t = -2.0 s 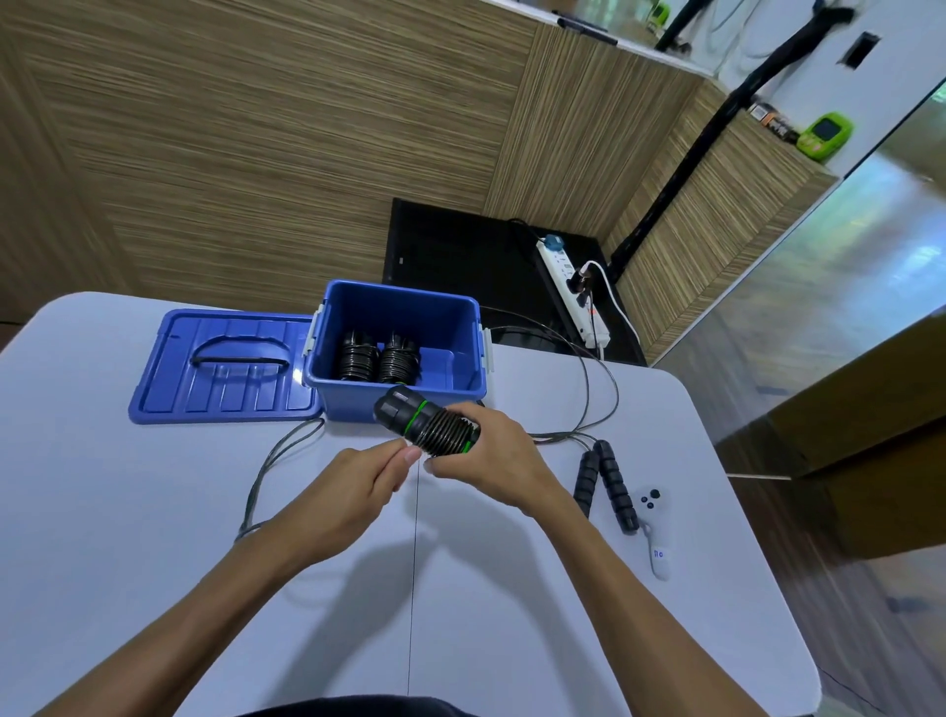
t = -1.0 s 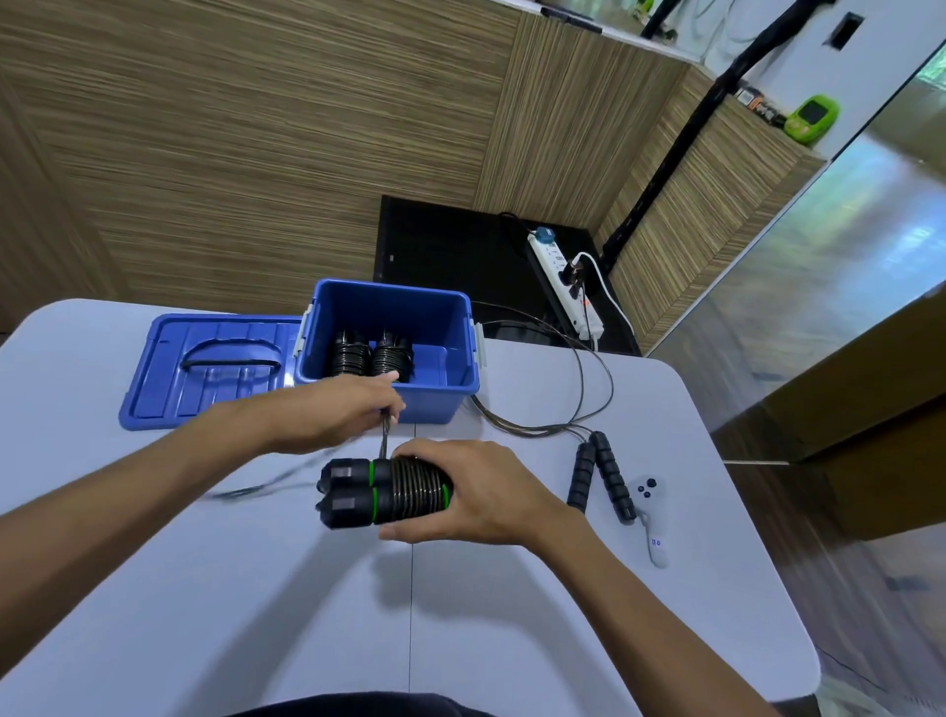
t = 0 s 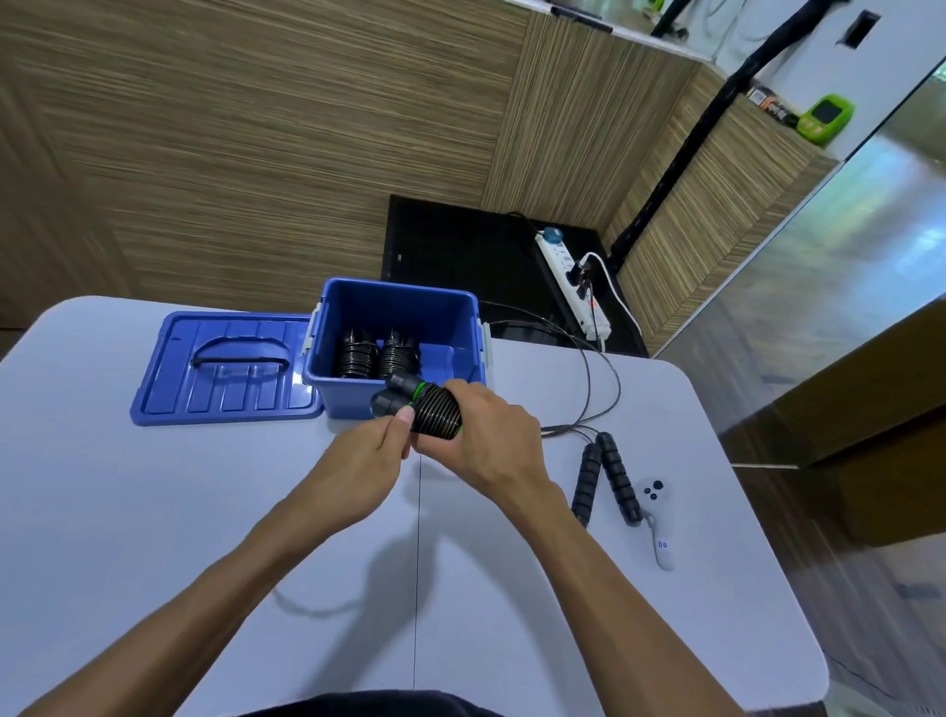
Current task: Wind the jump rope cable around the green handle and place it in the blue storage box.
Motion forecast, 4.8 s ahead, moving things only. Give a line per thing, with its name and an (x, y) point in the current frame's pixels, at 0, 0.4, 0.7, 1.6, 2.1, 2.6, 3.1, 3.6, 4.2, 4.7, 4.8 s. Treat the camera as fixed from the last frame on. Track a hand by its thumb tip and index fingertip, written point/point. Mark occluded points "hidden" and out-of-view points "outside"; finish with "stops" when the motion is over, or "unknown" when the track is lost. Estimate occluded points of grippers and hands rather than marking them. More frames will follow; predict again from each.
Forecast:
jump rope with green-ringed handles: (429, 409) (469, 391) (467, 393) (445, 465) (467, 416) (453, 427) (435, 475) (477, 420) (465, 427) stops
left hand: (407, 404)/(400, 456) (410, 435)/(381, 484) (406, 433)/(400, 465) (448, 424)/(426, 426) (437, 423)/(427, 438) (419, 471)/(399, 482) (424, 421)/(407, 408) (457, 433)/(461, 393) (446, 391)/(457, 379) (440, 403)/(457, 381) (434, 399)/(448, 382)
right hand: (410, 431)/(448, 405) (452, 411)/(478, 373) (445, 416)/(471, 362) (427, 492)/(452, 450) (443, 430)/(474, 405) (434, 462)/(443, 405) (427, 498)/(438, 451) (449, 440)/(477, 372) (438, 446)/(465, 400) stops

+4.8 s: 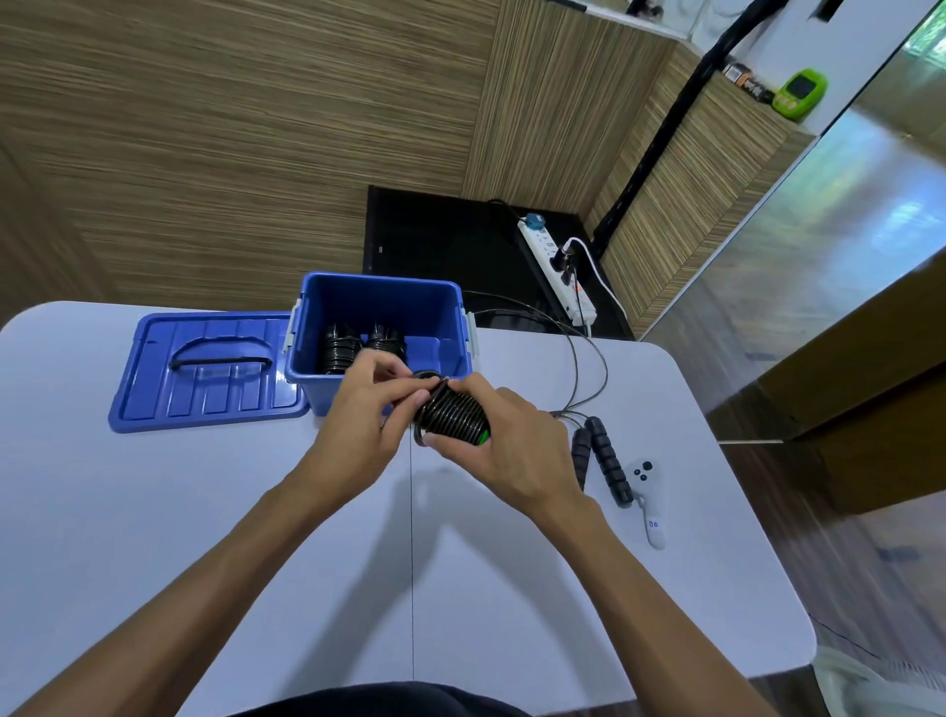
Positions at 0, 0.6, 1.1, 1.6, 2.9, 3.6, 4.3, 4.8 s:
jump rope with green-ringed handles: (451, 414) (459, 408) (460, 411) (463, 410) (447, 390) (421, 427) (413, 433) (436, 419)
left hand: (418, 391)/(432, 373) (437, 394)/(440, 376) (434, 404)/(440, 379) (432, 391)/(441, 377) (434, 447)/(434, 436) (402, 460)/(412, 409) (396, 490)/(411, 402) (424, 433)/(434, 397)
right hand: (420, 433)/(452, 384) (433, 427)/(469, 386) (442, 430)/(466, 391) (445, 430)/(471, 383) (425, 416)/(452, 381) (416, 464)/(442, 404) (424, 447)/(438, 408) (438, 434)/(454, 399)

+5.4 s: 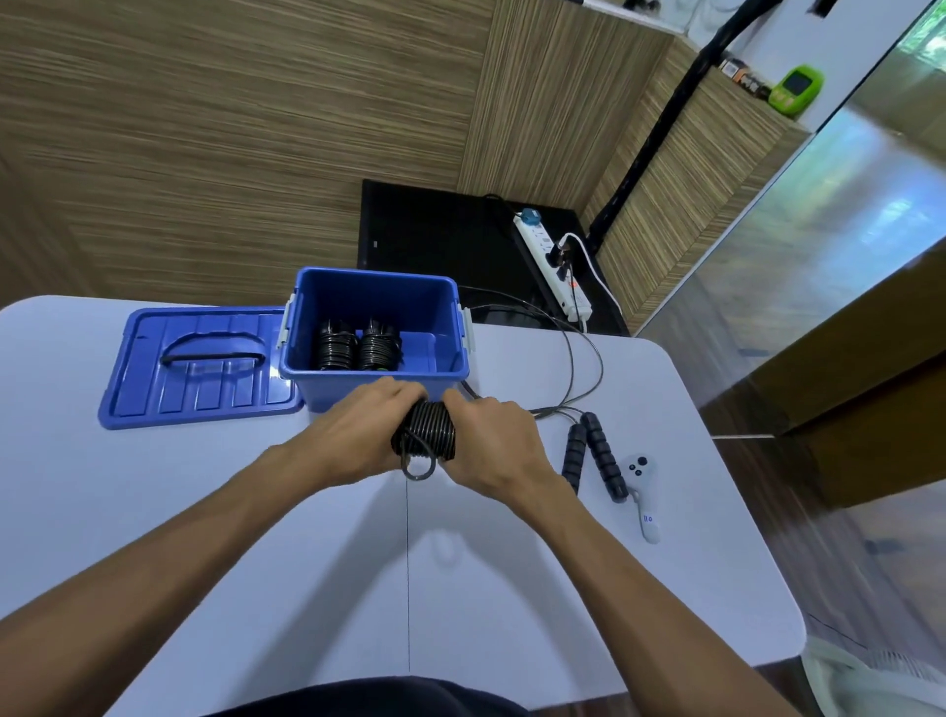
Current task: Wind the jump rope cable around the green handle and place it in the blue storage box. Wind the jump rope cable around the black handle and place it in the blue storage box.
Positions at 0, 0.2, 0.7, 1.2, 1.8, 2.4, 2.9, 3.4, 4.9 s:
jump rope with green-ringed handles: (427, 429) (427, 422) (427, 417) (404, 401) (427, 319) (414, 337) (417, 351) stops
jump rope with black foam handles: (590, 457) (590, 457) (590, 457) (590, 457) (590, 457) (590, 457) (590, 457) (590, 457) (400, 417)
left hand: (412, 451)/(419, 418) (408, 429)/(419, 399) (406, 432)/(415, 398) (372, 411)/(402, 362) (354, 327)/(340, 276) (350, 307)/(330, 275) (393, 319)/(382, 283) (543, 409)/(594, 400) (368, 448)/(379, 410)
right hand: (441, 437)/(450, 407) (433, 433)/(447, 402) (438, 430)/(451, 400) (387, 441)/(406, 360) (410, 340)/(427, 294) (370, 347)/(412, 331) (420, 335)/(436, 304) (533, 456)/(605, 424) (418, 436)/(416, 400)

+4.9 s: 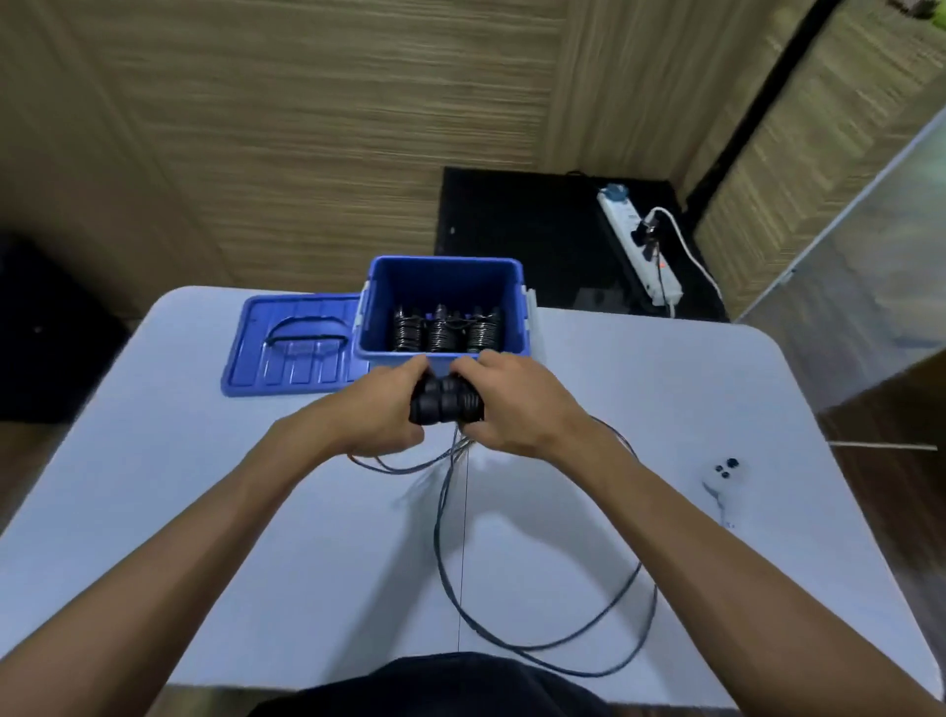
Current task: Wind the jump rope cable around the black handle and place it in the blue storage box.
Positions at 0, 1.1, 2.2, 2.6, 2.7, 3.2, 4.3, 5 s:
jump rope with black foam handles: (446, 399) (477, 311) (462, 322) (458, 325) (456, 324) (439, 447) (477, 367) (468, 375)
left hand: (414, 426)/(427, 391) (398, 353)/(398, 364) (484, 396)/(496, 400) (504, 384)/(520, 405) (500, 394)/(508, 424) (473, 390)/(436, 378) (514, 382)/(530, 421) (482, 412)/(468, 422)
right hand: (463, 418)/(463, 383) (520, 339)/(523, 315) (453, 365)/(504, 335) (472, 373)/(492, 354) (482, 367)/(494, 358) (491, 434)/(475, 388) (513, 377)/(520, 332) (499, 416)/(486, 355)

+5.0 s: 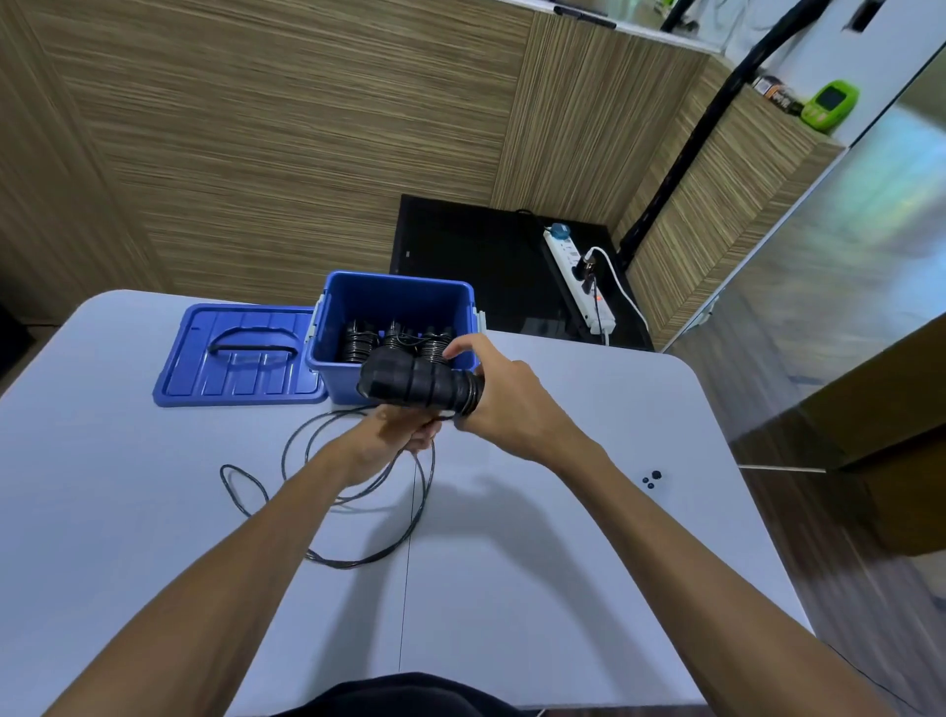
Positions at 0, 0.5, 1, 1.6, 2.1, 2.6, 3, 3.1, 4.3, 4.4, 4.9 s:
jump rope with black foam handles: (424, 383) (407, 457) (482, 406) (455, 373) (455, 394) (434, 454) (488, 394) (482, 380) (469, 379) (473, 381) (443, 458)
left hand: (435, 421)/(422, 429) (484, 400)/(426, 417) (474, 390)/(477, 384) (480, 391)/(476, 431) (470, 433)/(464, 452) (446, 392)/(448, 395) (470, 387)/(477, 374) (483, 385)/(477, 375) (469, 416)/(476, 432) (467, 417)/(475, 418) (452, 378)/(451, 382)
right hand: (452, 421)/(442, 363) (411, 500)/(440, 419) (462, 413)/(478, 385) (479, 401)/(489, 385) (465, 440)/(477, 405) (441, 485)/(466, 440) (467, 406)/(479, 369) (476, 394)/(485, 356) (479, 421)/(499, 390) (470, 426)/(491, 394) (455, 477)/(477, 441)

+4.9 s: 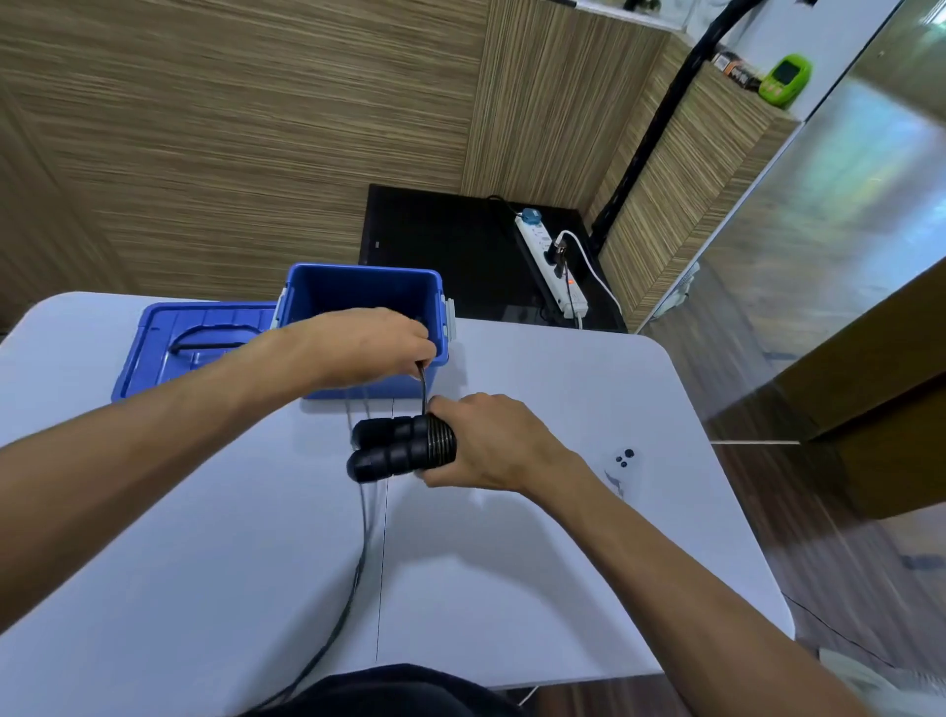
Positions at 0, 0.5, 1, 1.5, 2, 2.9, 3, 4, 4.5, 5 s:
jump rope with black foam handles: (406, 446) (447, 358) (435, 355) (432, 373) (410, 444) (453, 363) (454, 363) (437, 451) (464, 370) (464, 366)
left hand: (412, 365)/(412, 370) (445, 377)/(446, 383) (435, 382)/(433, 421) (417, 403)/(428, 400) (426, 377)/(419, 379) (450, 389)/(444, 437) (448, 409)/(437, 455) (440, 406)/(432, 400) (452, 388)/(449, 408) (438, 396)/(407, 440)
right hand: (418, 464)/(440, 427) (442, 385)/(472, 353) (439, 383)/(458, 359) (422, 416)/(439, 375) (423, 468)/(442, 435) (451, 391)/(472, 363) (454, 396)/(473, 371) (429, 485)/(455, 430) (452, 393)/(478, 344) (449, 394)/(467, 360)

